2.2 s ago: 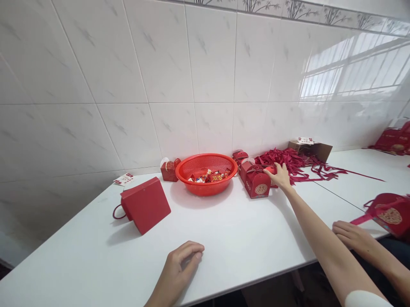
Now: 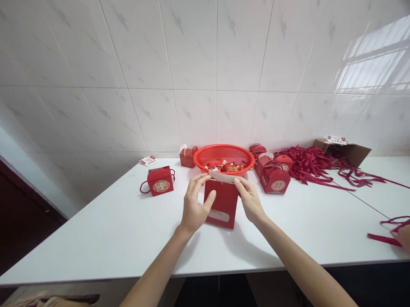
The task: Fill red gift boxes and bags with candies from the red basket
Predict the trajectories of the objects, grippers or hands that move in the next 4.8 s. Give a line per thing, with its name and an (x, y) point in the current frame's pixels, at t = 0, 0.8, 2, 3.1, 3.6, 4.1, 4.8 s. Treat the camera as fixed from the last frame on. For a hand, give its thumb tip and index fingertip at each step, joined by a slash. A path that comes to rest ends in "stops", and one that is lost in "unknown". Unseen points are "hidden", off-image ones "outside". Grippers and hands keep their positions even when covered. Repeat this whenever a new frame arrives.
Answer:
red gift bag with window: (221, 201) (223, 206) (236, 207) (219, 211) (232, 192) (217, 204) (217, 205)
left hand: (214, 191)/(213, 178) (215, 192)/(215, 187) (224, 177)/(225, 175) (220, 178)/(228, 169) unknown
right hand: (234, 178)/(226, 181) (234, 186)/(231, 188) (258, 170)/(252, 175) (231, 208)/(237, 194) (246, 191)/(240, 175) (227, 211)/(218, 187) (242, 183)/(231, 179)

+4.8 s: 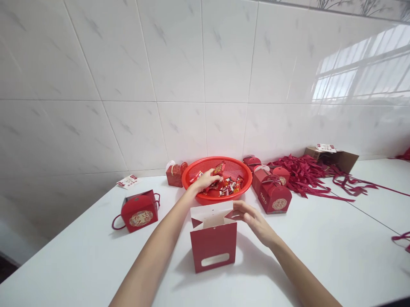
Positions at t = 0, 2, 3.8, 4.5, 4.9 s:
handful of wrapped candies: (219, 170) (230, 178) (230, 176) (225, 177) (227, 175)
left hand: (222, 179)/(221, 174) (221, 190)/(222, 184) (221, 199)/(219, 199) (212, 173)/(214, 177) (216, 177)/(216, 184)
right hand: (243, 214)/(228, 206) (229, 178)/(229, 177) (229, 174)/(231, 174) (224, 177)/(225, 177) (226, 174)/(227, 176)

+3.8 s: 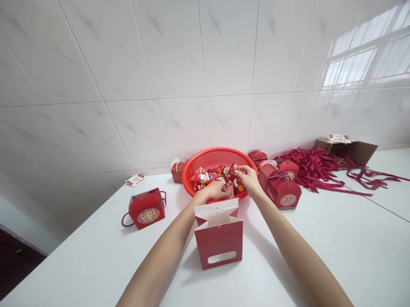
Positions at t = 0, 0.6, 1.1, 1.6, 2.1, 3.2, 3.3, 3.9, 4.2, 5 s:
left hand: (226, 196)/(224, 196) (216, 169)/(219, 173) (221, 173)/(221, 180) (222, 175)/(224, 182) unknown
right hand: (234, 170)/(236, 170) (229, 173)/(229, 173) (230, 170)/(232, 172) (230, 170)/(233, 171) (231, 170)/(234, 172) (234, 166)/(236, 167) (237, 164)/(239, 166) (240, 162)/(241, 163) stops

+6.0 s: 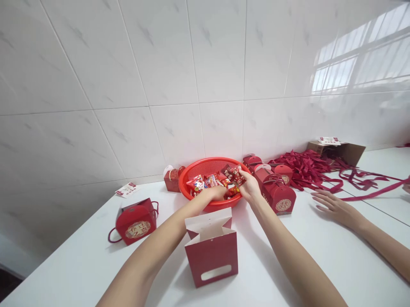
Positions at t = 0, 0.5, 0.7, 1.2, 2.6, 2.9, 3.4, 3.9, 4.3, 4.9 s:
handful of wrapped candies: (234, 176) (234, 176) (234, 175) (232, 178) (230, 180) (226, 203) (235, 217) (214, 206) (208, 208) hidden
left hand: (224, 200)/(227, 200) (223, 196)/(227, 190) (221, 182)/(217, 176) (216, 181)/(215, 174) (211, 181)/(204, 175) (210, 194)/(208, 191) (199, 225)/(203, 227) (202, 237)/(211, 227) (202, 232)/(210, 226) (201, 232)/(210, 222)
right hand: (236, 170)/(239, 169) (279, 193)/(283, 188) (286, 198)/(292, 193) (234, 170)/(235, 170) (224, 170)/(226, 171) (212, 188)/(212, 190) (218, 205)/(226, 213) (205, 186)/(216, 198) (201, 193)/(210, 203) (201, 202)/(209, 212)

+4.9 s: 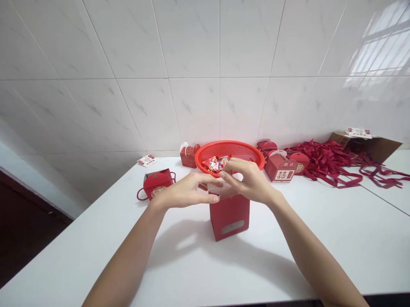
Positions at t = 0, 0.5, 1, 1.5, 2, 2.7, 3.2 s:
red gift bag with window: (229, 212) (224, 203) (224, 199) (225, 202) (225, 200) (324, 179) (307, 168)
left hand: (220, 198)/(226, 191) (212, 185)/(225, 166) (211, 182)/(219, 171) (213, 185)/(219, 185) (219, 183)/(221, 176) (231, 204)/(228, 202) (231, 203)/(228, 202)
right hand: (222, 172)/(228, 182) (240, 157)/(241, 160) (238, 168)/(234, 168) (238, 175)/(238, 182) (238, 179)/(235, 183) (352, 167)/(345, 173) (309, 174)/(315, 167)

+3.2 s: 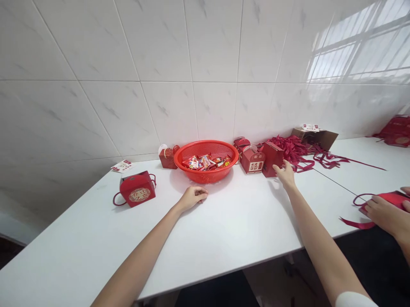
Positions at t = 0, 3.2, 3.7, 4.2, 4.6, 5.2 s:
small red gift box with cord handles: (137, 189) (179, 196) (177, 195) (179, 198) (196, 203) (203, 204)
left hand: (209, 196)/(207, 196) (163, 180)/(168, 177) (157, 178)/(155, 172) (171, 181)/(168, 187) (178, 191)/(186, 179) (184, 198)/(190, 184)

